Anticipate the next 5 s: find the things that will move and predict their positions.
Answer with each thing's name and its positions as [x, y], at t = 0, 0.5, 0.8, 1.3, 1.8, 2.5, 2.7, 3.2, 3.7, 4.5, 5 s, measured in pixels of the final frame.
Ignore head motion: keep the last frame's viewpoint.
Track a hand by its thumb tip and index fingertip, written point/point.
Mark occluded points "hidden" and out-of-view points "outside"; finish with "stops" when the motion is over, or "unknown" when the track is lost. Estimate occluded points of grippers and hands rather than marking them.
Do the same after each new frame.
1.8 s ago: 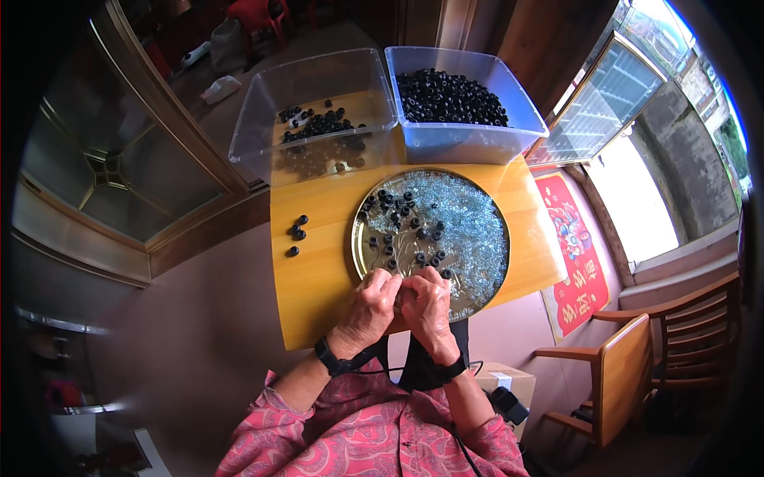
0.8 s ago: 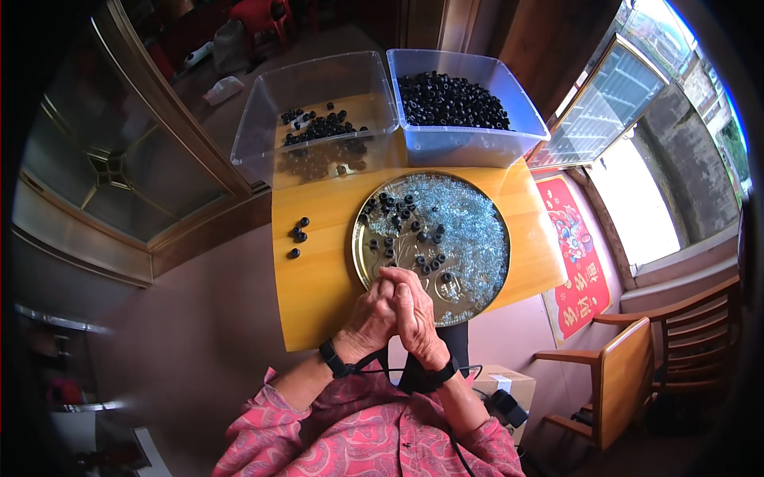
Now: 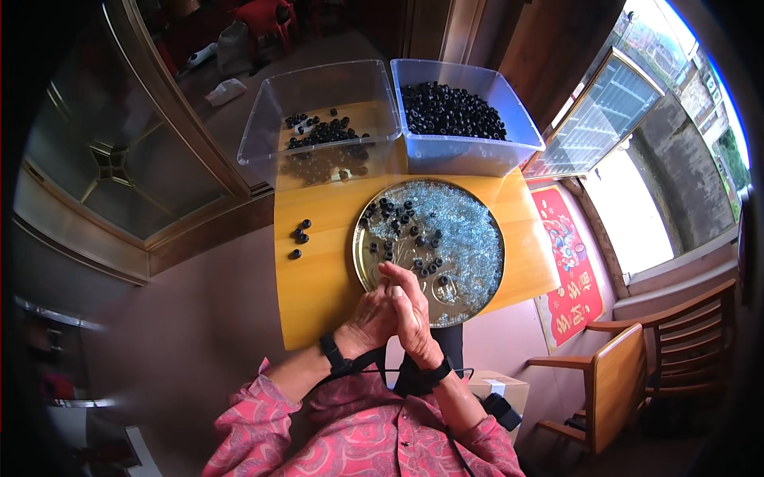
left hand: [405, 307]/[404, 290] [406, 307]/[404, 294] [396, 287]/[399, 278] [397, 301]/[408, 292] [390, 267]/[399, 263] [345, 192]/[348, 185] [338, 258]/[339, 248] [327, 271]/[326, 259] [326, 280]/[325, 268] [341, 283]/[335, 266] [355, 276]/[351, 261]
right hand: [398, 286]/[384, 274] [397, 285]/[384, 283] [414, 282]/[411, 271] [411, 309]/[408, 301] [433, 313]/[432, 308] [514, 314]/[510, 315] [484, 325]/[482, 326] [458, 330]/[458, 330] [443, 339]/[443, 339] [462, 346]/[461, 346] [484, 324]/[482, 323]

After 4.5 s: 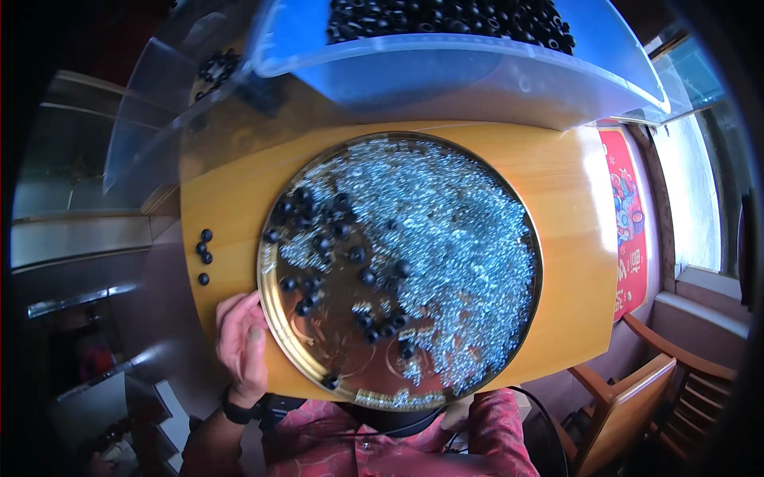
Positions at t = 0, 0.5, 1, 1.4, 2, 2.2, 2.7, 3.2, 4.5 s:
black plastic bead: [303, 308] [303, 308] [315, 299] [323, 294] [329, 314] [331, 321] [331, 385] [339, 393] [318, 374]
left hand: [256, 328]/[254, 294] [276, 314]/[271, 289] [295, 310]/[290, 298] [329, 300]/[322, 289] [342, 313]/[339, 302] [338, 325]/[330, 314] [312, 379]/[337, 370] [321, 390]/[347, 380] [303, 370]/[318, 360]
right hand: [474, 325]/[473, 321] [497, 325]/[496, 321] [511, 405]/[513, 397] [452, 427]/[454, 421] [382, 412]/[388, 401] [375, 406]/[380, 395] [349, 408]/[348, 404] [352, 403]/[351, 403] [440, 218]/[429, 199]

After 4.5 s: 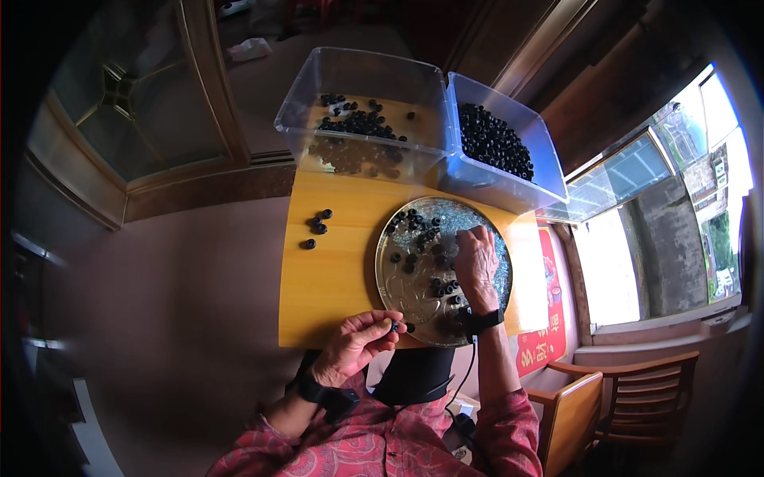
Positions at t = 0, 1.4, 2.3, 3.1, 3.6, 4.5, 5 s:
black plastic bead: [395, 326] hidden [406, 336] [409, 337] [408, 335] hidden hidden
left hand: [383, 323]/[397, 315] [398, 339]/[411, 333] [394, 329]/[407, 324] [398, 330]/[408, 326] [399, 332]/[408, 325] [399, 296]/[405, 290] [402, 291]/[405, 286]
right hand: [464, 246]/[460, 236] [413, 344]/[408, 330] [421, 343]/[422, 333] [416, 345]/[418, 335] [416, 343]/[420, 333] [408, 300]/[408, 296] [409, 300]/[412, 293]

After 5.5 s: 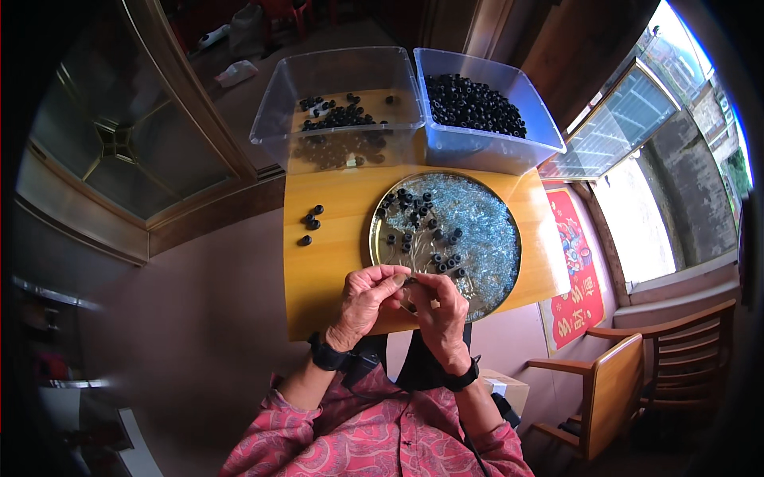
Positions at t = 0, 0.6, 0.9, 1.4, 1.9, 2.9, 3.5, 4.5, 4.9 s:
right hand: [418, 289]/[421, 278] [416, 291]/[420, 283] [416, 291]/[420, 284] [412, 292]/[416, 285] [409, 295]/[411, 290] [404, 294]/[411, 287] [400, 298]/[404, 291] [409, 279]/[411, 278] [412, 281]/[410, 278]

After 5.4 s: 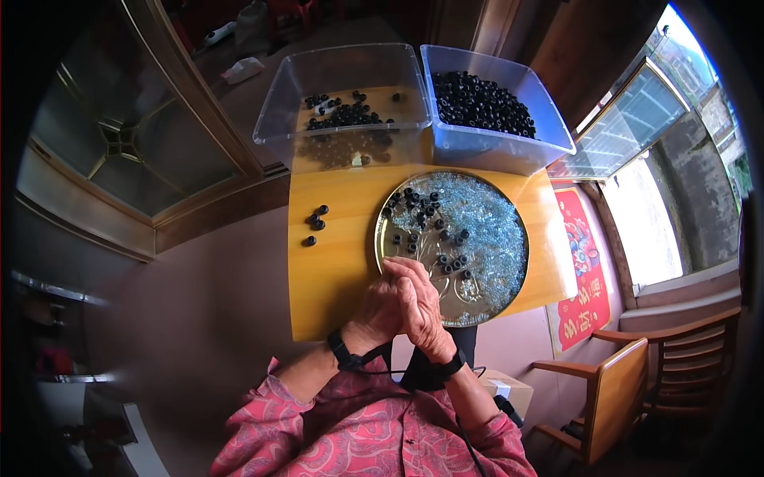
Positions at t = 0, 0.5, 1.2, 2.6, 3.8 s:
left hand: [417, 296]/[414, 285] [409, 290]/[408, 282] [400, 277]/[406, 268] [375, 279]/[386, 270] [381, 284]/[392, 276]
right hand: [404, 280]/[390, 262] [412, 271]/[402, 260] [423, 280]/[423, 272] [460, 285]/[457, 276] [400, 291]/[401, 284]

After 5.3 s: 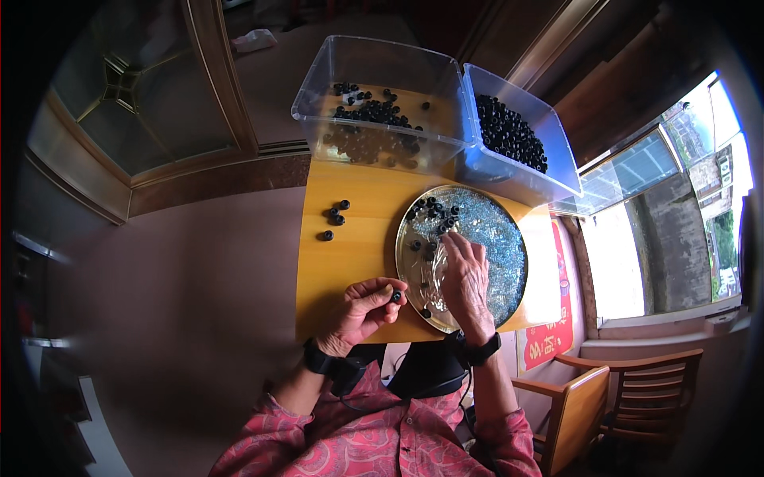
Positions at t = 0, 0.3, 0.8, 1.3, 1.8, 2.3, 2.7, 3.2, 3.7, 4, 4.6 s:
black plastic bead: [396, 296] [397, 295] [396, 296] [394, 296] [405, 308] [408, 308] [408, 309] [408, 313] [406, 319] stops
small metal spring: hidden hidden hidden [419, 292] [414, 307] hidden hidden hidden [414, 318] stops
right hand: [450, 263]/[448, 240] [447, 269]/[441, 259] [439, 266]/[442, 262] [425, 298]/[427, 288] [417, 312]/[420, 302] [416, 313]/[419, 305] [417, 314]/[422, 306] [420, 319]/[422, 310] [417, 326]/[421, 315] stops

